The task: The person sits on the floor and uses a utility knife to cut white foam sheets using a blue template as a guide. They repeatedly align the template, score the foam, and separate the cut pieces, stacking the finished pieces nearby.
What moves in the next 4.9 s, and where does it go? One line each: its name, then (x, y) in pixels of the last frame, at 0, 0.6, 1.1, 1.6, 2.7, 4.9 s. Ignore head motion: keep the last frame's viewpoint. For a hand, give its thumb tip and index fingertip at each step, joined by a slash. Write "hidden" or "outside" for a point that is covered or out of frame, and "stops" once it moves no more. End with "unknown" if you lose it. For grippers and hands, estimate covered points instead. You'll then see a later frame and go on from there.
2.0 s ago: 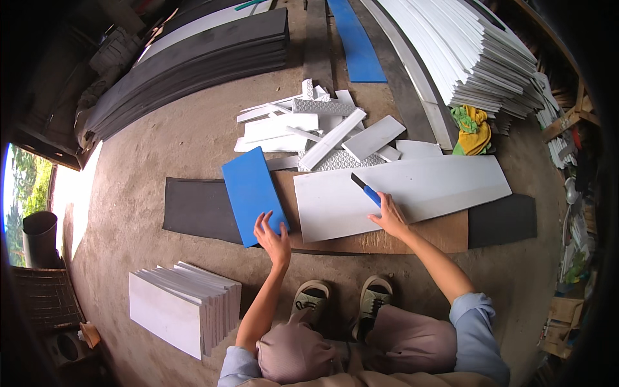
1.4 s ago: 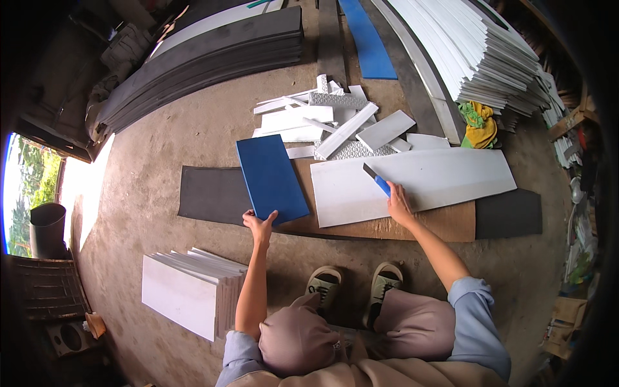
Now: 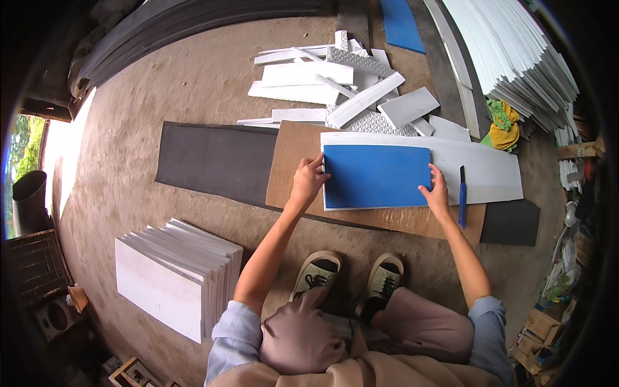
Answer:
blue rectangular template: (377, 177) (375, 178) (376, 179) (374, 178) (374, 178) (325, 177)
left hand: (328, 176)/(323, 154) (326, 180)/(323, 157) (325, 179)/(323, 160) (319, 177)/(317, 161) (319, 177)/(315, 161) (372, 213)/(377, 171)
right hand: (421, 187)/(431, 164) (420, 189)/(430, 165) (424, 184)/(433, 164) (422, 178)/(432, 161) (422, 179)/(429, 164) (384, 180)/(396, 165)

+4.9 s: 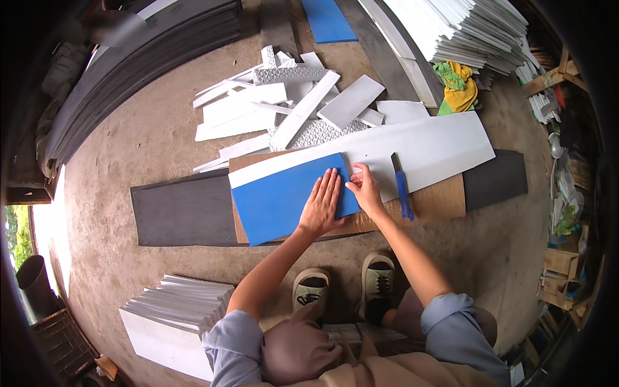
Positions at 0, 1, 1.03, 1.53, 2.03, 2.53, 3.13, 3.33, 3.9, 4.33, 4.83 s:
blue rectangular template: (288, 199) (293, 198) (293, 198) (293, 198) (292, 199) (290, 197) (293, 198) (297, 197) (293, 199) (291, 196) (293, 186)
blue utility knife: (401, 187) (379, 178) (376, 179) (360, 171) (351, 175) (368, 226) (366, 230) (369, 191) (361, 191) (368, 247) (380, 230)
left hand: (344, 221)/(336, 179) (347, 220)/(342, 178) (347, 221)/(342, 179) (347, 219)/(342, 177) (347, 221)/(340, 175) (347, 220)/(339, 175) (349, 217)/(340, 173) (352, 218)/(344, 174) (350, 217)/(341, 173) (347, 217)/(338, 174) (325, 217)/(303, 189)
right hand: (349, 184)/(356, 166) (380, 173)/(375, 190) (378, 174)/(373, 191) (358, 176)/(361, 172) (344, 169)/(349, 164) (354, 199)/(357, 196) (364, 224)/(370, 223) (362, 181)/(369, 180) (346, 172)/(348, 174) (357, 223)/(359, 221) (371, 197)/(373, 200)

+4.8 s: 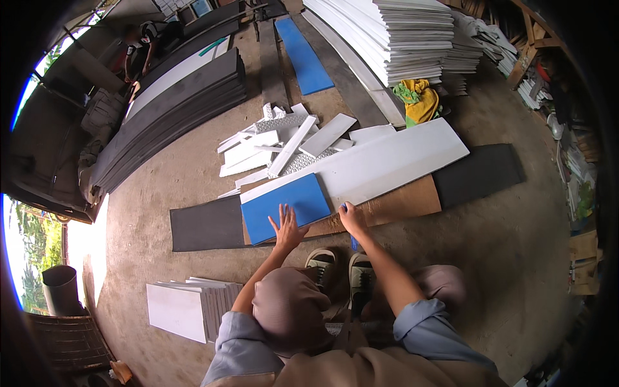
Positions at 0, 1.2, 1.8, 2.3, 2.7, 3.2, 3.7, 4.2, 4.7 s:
blue utility knife: (351, 232) (333, 189) (337, 215) (336, 214) (331, 177) (320, 177) (331, 182) (334, 201) (351, 239)
long white foam sheet: (355, 169) (352, 184) stops
left hand: (308, 228)/(290, 207) (249, 226)/(238, 223) (247, 229)/(239, 224) (247, 230)/(240, 225) (298, 210)/(291, 191) (303, 168)/(303, 168) (310, 207)/(296, 174) (316, 219)/(305, 184) unknown
right hand: (340, 206)/(344, 209) (323, 177)/(323, 174) (332, 202)/(330, 204) (332, 201)/(330, 204) (327, 176)/(333, 175) (315, 177)/(315, 182) (325, 175)/(331, 176) (316, 181)/(321, 180) (333, 219)/(338, 218)

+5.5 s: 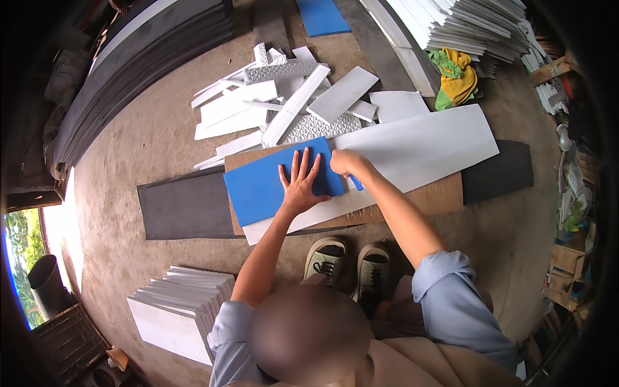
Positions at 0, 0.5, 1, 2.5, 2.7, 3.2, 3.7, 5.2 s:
blue rectangular template: (282, 181) (279, 180) (237, 160) (220, 172) stops
blue utility knife: (354, 180) (380, 247) (364, 183) (453, 244) (437, 234) (386, 202) (381, 213) (364, 200)
long white foam sheet: (371, 163) (371, 163) (371, 163) (405, 127) (372, 143) (372, 155) (372, 155) (361, 148)
left hand: (329, 200)/(321, 156) (326, 196)/(317, 153) (303, 169)/(298, 151) (392, 159)/(398, 125) (354, 171)/(360, 156) (352, 188)/(351, 176) (356, 186)/(357, 174) (348, 191)/(347, 183)
right hand: (338, 166)/(340, 173) (362, 225)/(365, 222) (358, 175)/(364, 170) (456, 246)/(463, 225) (438, 231)/(446, 213) (382, 219)/(388, 203) (383, 224)/(390, 220) (364, 204)/(368, 207)

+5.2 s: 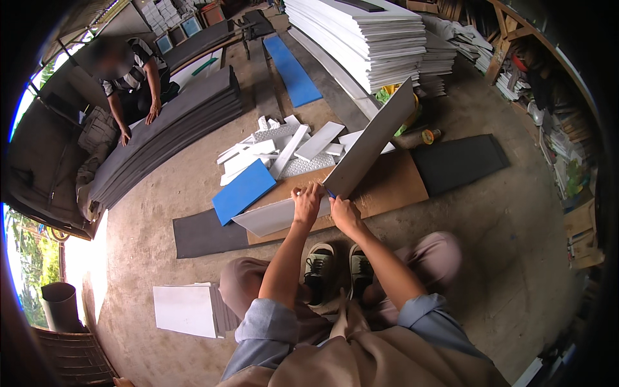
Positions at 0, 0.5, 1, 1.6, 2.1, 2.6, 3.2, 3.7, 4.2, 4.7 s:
blue rectangular template: (244, 191) (244, 191) (244, 191) (244, 191) (244, 191) (244, 191) (244, 191) (250, 189) (215, 179) (286, 202)
blue utility knife: (333, 197) (334, 202) (332, 203) (353, 184) (333, 147) (353, 187) (336, 169) (351, 178) (367, 179) (352, 184)
long white foam sheet: (339, 177) (340, 179) (342, 182) (362, 133) stops
short white foam rectangle: hidden hidden hidden (276, 207) (286, 190) (281, 197) stops
left hand: (321, 193)/(319, 187) (320, 195)/(319, 190) (320, 198)/(318, 189) (312, 181)/(306, 170) (279, 151)/(267, 136) (253, 212)/(248, 210) (259, 222)/(252, 220) (235, 212)/(233, 222) (213, 211)/(210, 215) (264, 228)/(257, 223)
right hand: (331, 198)/(339, 203) (332, 205)/(339, 208) (331, 206)/(338, 211) (352, 186)/(359, 196) (324, 167)/(334, 161) (341, 190)/(345, 191) (328, 176)/(332, 175) (342, 194)/(352, 189) (364, 190)/(374, 182) (332, 196)/(337, 188)

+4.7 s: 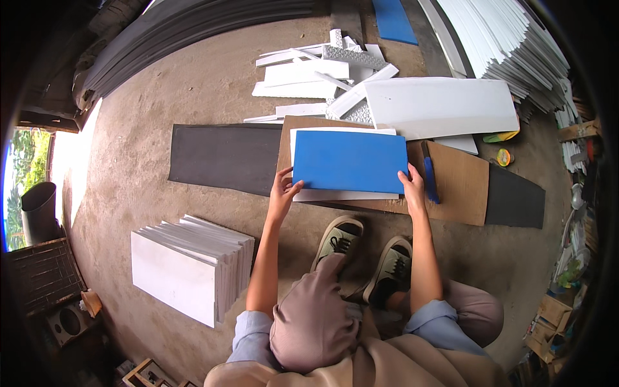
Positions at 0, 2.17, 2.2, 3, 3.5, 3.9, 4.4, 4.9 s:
blue rectangular template: (350, 163) (346, 170) (346, 171) (345, 172) (344, 172) (341, 170) (344, 166) (324, 76)
short white foam rectangle: (344, 163) (348, 139) (347, 139) (344, 135) (343, 136) (342, 133) (343, 158) (435, 40)
left hand: (302, 182)/(293, 168) (292, 192)/(289, 180) (292, 192)/(289, 180) (293, 192)/(291, 179) (296, 189)/(289, 182) (298, 186)/(284, 173) (297, 172)/(290, 161) (263, 116)/(233, 84)

